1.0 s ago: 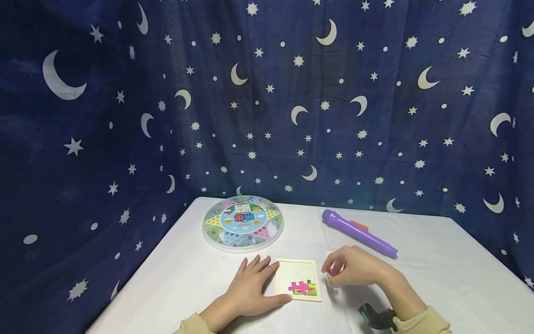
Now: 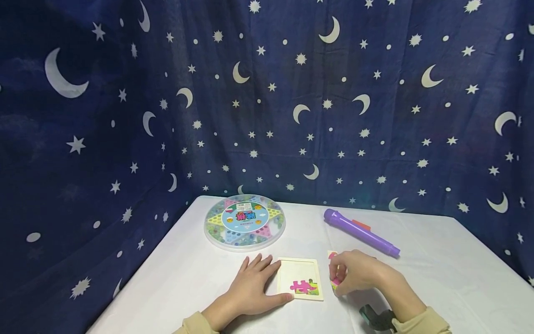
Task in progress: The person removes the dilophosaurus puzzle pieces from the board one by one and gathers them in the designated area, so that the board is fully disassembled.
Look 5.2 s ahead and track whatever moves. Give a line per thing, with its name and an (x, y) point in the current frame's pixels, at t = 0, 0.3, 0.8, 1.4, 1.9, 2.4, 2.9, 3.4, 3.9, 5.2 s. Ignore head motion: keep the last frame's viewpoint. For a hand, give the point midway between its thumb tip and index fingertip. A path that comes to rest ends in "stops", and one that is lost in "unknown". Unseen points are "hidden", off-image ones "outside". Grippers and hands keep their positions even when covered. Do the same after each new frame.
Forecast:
mostly pink puzzle piece: (301, 287) (301, 287) (301, 287) (301, 287) (301, 287) (300, 286) (301, 283) (303, 277) (303, 273) (308, 262)
right hand: (340, 290) (332, 286) (312, 286) (306, 290) (307, 289) (307, 290) (306, 288) (303, 282) (302, 275) (307, 263)

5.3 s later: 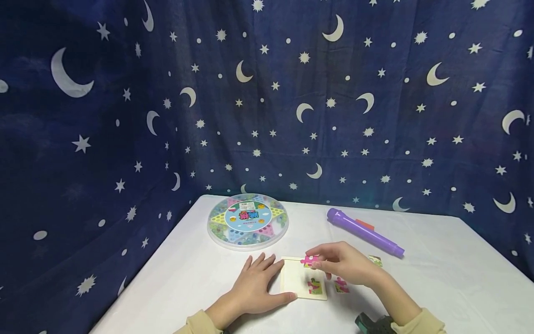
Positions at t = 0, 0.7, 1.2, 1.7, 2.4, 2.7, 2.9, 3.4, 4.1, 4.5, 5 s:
mostly pink puzzle piece: (311, 261) (316, 267) (332, 271) (347, 276) (361, 284) (362, 287) (362, 287) hidden hidden hidden hidden
right hand: (312, 263) (319, 265) (330, 272) (352, 277) (366, 287) (366, 289) (363, 289) (340, 293) (324, 292) (320, 291) (316, 289)

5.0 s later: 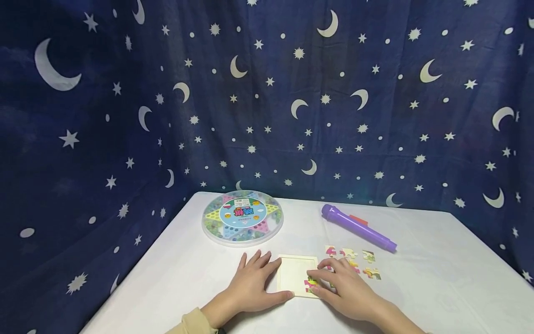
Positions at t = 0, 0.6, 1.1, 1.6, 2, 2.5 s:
green, yellow and pink corner puzzle piece: (311, 285) (313, 285) (318, 285) (334, 278) (349, 279) (361, 280)
right hand: (310, 284) (313, 285) (320, 279) (336, 274) (349, 274) (363, 276)

